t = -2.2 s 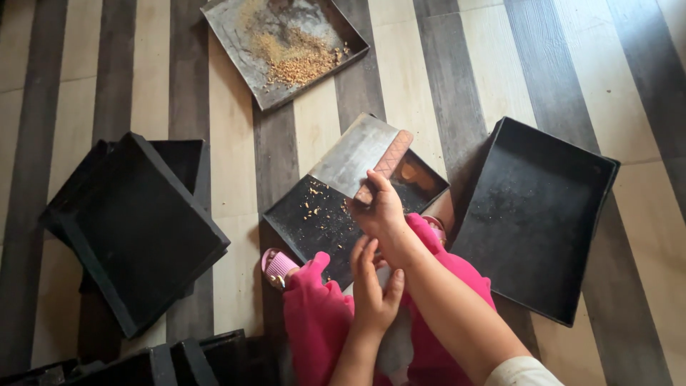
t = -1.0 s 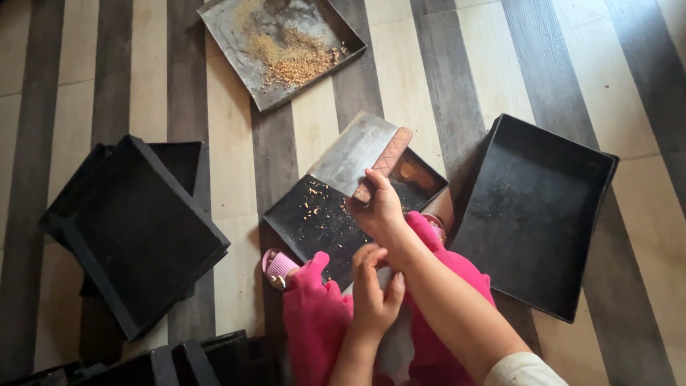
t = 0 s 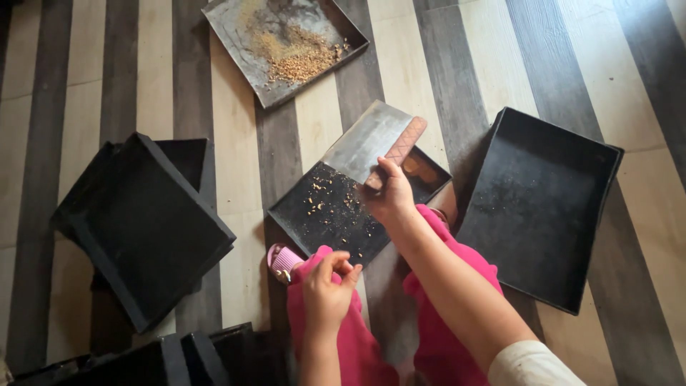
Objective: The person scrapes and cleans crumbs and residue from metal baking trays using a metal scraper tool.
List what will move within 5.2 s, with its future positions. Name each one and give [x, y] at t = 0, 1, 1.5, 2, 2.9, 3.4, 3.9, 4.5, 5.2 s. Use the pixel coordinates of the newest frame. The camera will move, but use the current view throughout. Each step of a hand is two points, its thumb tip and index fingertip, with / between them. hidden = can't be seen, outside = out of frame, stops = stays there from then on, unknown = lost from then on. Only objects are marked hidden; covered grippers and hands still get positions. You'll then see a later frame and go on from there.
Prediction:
metal scraper with brown handle: [376, 146] [352, 228] [357, 255] [358, 248] stops
black baking tray with stained underside: [538, 208] [538, 208] [538, 208] [538, 208] [538, 208] [528, 195] [540, 205] [568, 261] [515, 152]
left hand: [359, 266]/[344, 256] [332, 265]/[316, 246] [325, 259]/[308, 234] [330, 251]/[314, 228] [315, 249]/[304, 238] [303, 247]/[279, 227] [307, 233]/[286, 215] [311, 232]/[286, 215] [319, 233]/[287, 213]
right hand: [380, 158]/[375, 154] [357, 232]/[358, 234] [376, 265]/[378, 255] [374, 245]/[378, 235] [481, 252]/[484, 244] [494, 283]/[501, 271] [515, 288]/[512, 282] [570, 322]/[586, 325] [658, 216]/[647, 225]

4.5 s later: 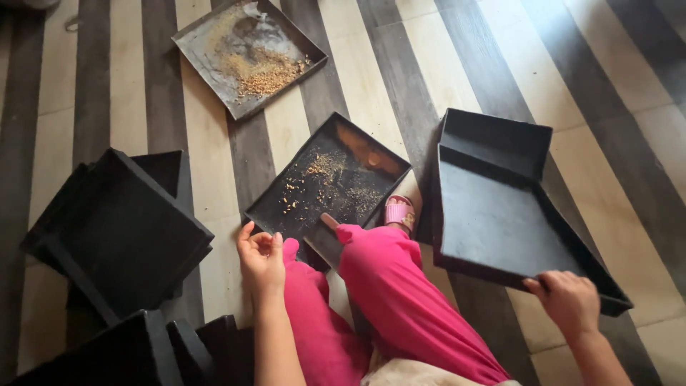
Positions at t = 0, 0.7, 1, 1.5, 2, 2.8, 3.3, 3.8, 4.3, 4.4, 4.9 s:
black baking tray with stained underside: [514, 227] [445, 133] [355, 98] [325, 152] [308, 159] [286, 161] [275, 168] [274, 208] [273, 205] [272, 201] [283, 193]
left hand: [280, 236]/[254, 224] [287, 235]/[254, 221] [286, 235]/[251, 221] [287, 235]/[254, 219] [287, 235]/[254, 221] [286, 235]/[250, 217] [284, 234]/[246, 217] [273, 197]/[240, 191] [267, 202]/[214, 202] [269, 200]/[216, 198] [257, 194]/[226, 189]
right hand: [526, 281]/[540, 282] [553, 163]/[550, 174] [457, 106]/[461, 143] [371, 149]/[381, 157] [336, 164]/[337, 162] [299, 160]/[303, 162] [285, 164]/[288, 164] [282, 201]/[282, 207] [379, 232]/[378, 229] [381, 246]/[384, 240] [368, 252]/[371, 261]

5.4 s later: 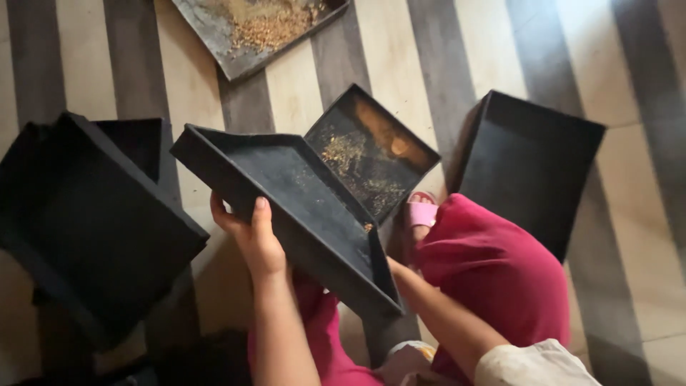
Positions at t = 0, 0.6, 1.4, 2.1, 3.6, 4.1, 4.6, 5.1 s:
metal scraper with brown handle: hidden [419, 311] [440, 188] [388, 291] [286, 212] [278, 201] [337, 173] [293, 216]
black baking tray with stained underside: [295, 212] [288, 220] [295, 234] [308, 233] [312, 237] [318, 238] [299, 219] [302, 229]
left hand: [260, 203]/[217, 188] [251, 196]/[215, 183] [245, 203]/[206, 192] [258, 211]/[206, 202] [268, 211]/[234, 187] [263, 216]/[237, 195] [253, 239]/[211, 214] [249, 243]/[208, 219]
right hand: [366, 254]/[358, 260] [447, 326]/[446, 327] [457, 270]/[440, 221] [407, 296]/[388, 283] [321, 222]/[298, 203] [318, 222]/[292, 200] [354, 190]/[347, 183] [330, 229]/[310, 207]

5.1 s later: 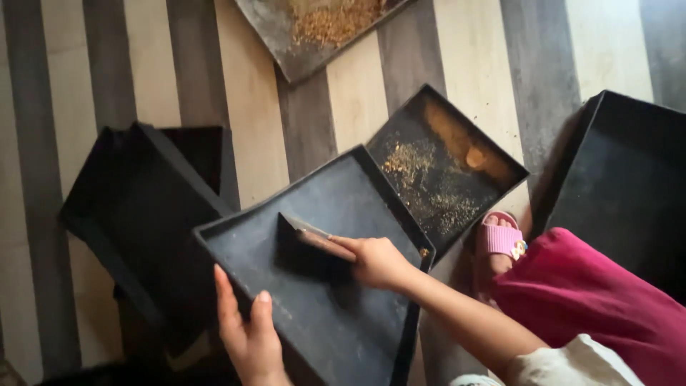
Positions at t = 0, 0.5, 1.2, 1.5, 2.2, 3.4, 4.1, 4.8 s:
metal scraper with brown handle: [316, 238] [361, 169] [353, 342] [353, 318] [384, 208] [636, 157] [421, 215] [368, 320]
black baking tray with stained underside: [322, 273] [310, 267] [300, 301] [323, 299] [309, 275] [398, 338] [380, 319] [378, 298]
left hand: [264, 294]/[221, 265] [268, 294]/[222, 265] [275, 293]/[201, 278] [288, 300]/[212, 287] [288, 288]/[221, 273] [426, 373]/[432, 377] [415, 375]/[423, 370] [416, 379]/[424, 369]
right hand: [356, 255]/[334, 230] [378, 195]/[373, 188] [390, 378]/[356, 306] [398, 349]/[374, 295] [398, 232]/[393, 206] [572, 208]/[603, 181] [430, 245]/[435, 222] [407, 330]/[359, 323]

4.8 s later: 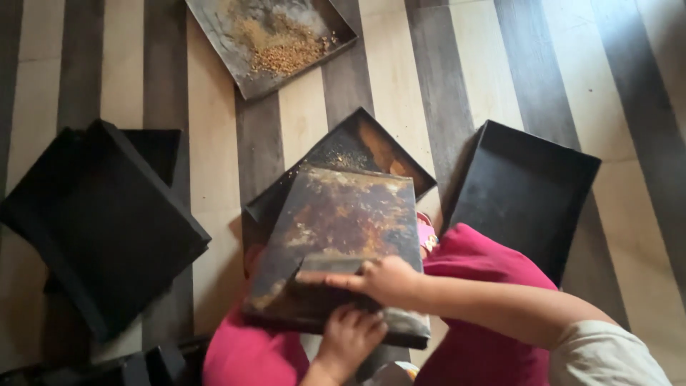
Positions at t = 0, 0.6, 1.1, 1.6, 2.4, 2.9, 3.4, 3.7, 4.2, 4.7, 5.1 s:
metal scraper with brown handle: [334, 272] [359, 168] [489, 89] [478, 131] [441, 146] [435, 151] [420, 152] [449, 159] [399, 195] [422, 194] [425, 192]
black baking tray with stained underside: [343, 247] [334, 234] [312, 207] [272, 198] outside outside outside outside hidden hidden hidden
left hand: [375, 335]/[382, 323] [380, 332]/[376, 324] [306, 259]/[289, 245] [250, 226]/[204, 222] outside unknown
right hand: [368, 286]/[326, 272] [387, 172]/[368, 147] [470, 130]/[494, 112] [467, 150]/[483, 140] [430, 170]/[435, 151] [432, 179]/[431, 163] [432, 174]/[429, 165] [444, 161]/[443, 164] [413, 200]/[407, 189] [430, 203]/[418, 195] [430, 201]/[421, 196]

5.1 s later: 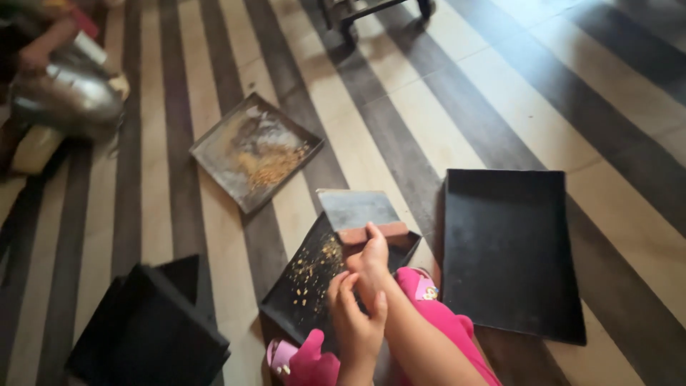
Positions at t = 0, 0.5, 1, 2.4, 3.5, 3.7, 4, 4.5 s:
metal scraper with brown handle: [362, 216] [357, 209] [363, 200] stops
right hand: [369, 221]/[361, 220] [368, 221]/[364, 223] [373, 214]/[368, 213] [371, 209]/[366, 198] stops

